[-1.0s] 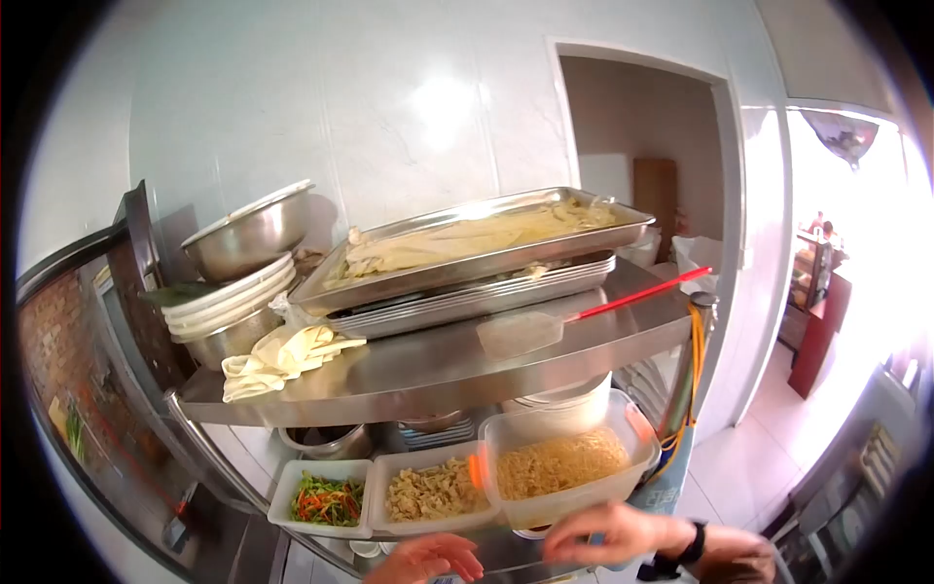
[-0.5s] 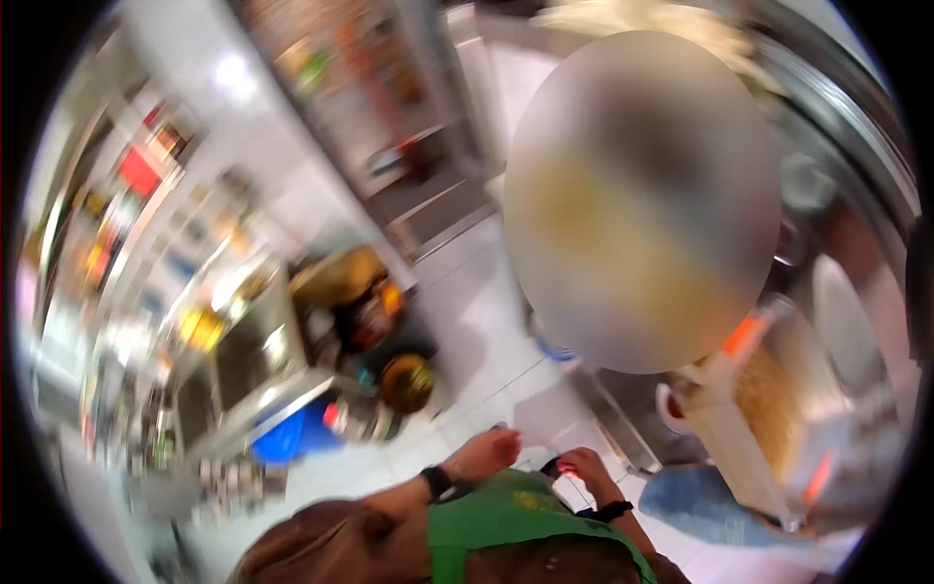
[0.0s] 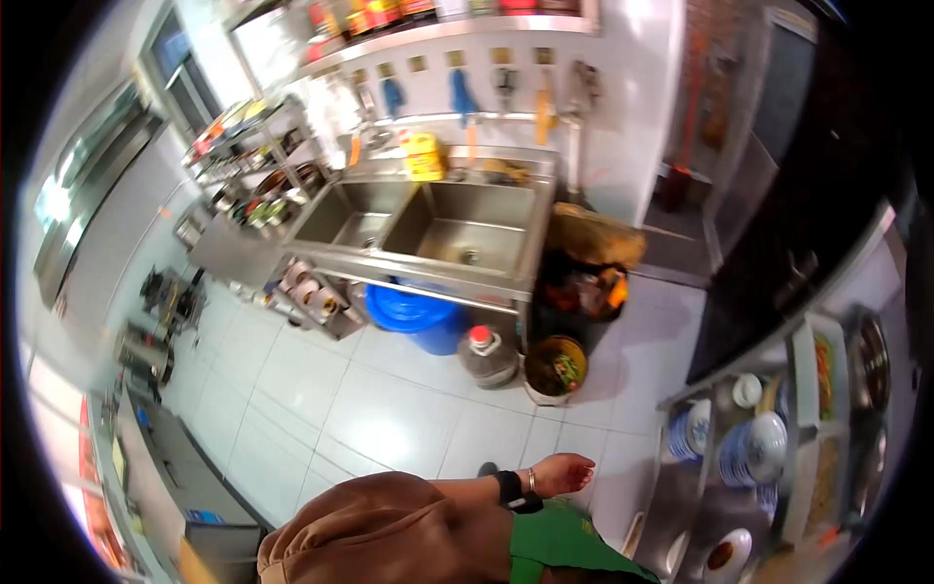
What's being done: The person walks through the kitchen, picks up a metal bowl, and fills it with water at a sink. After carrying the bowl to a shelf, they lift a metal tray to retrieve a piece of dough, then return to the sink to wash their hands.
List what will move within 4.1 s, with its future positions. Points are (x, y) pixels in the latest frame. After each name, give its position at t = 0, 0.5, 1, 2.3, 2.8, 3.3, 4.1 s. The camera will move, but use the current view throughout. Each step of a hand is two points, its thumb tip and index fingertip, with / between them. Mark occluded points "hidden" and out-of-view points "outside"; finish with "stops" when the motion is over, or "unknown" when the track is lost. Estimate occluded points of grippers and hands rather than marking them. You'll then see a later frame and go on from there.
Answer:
left hand: (588, 458)/(591, 463) (385, 396)/(390, 398) (320, 351)/(323, 350) (345, 180)/(357, 177) (355, 173)/(361, 171) (364, 176)/(369, 176) (304, 211)/(305, 211)
right hand: (616, 534)/(611, 537) (517, 416)/(518, 421) (383, 303)/(382, 309) (358, 129)/(362, 123) (357, 168)/(354, 170) (358, 177)/(361, 170) (368, 127)/(378, 129)

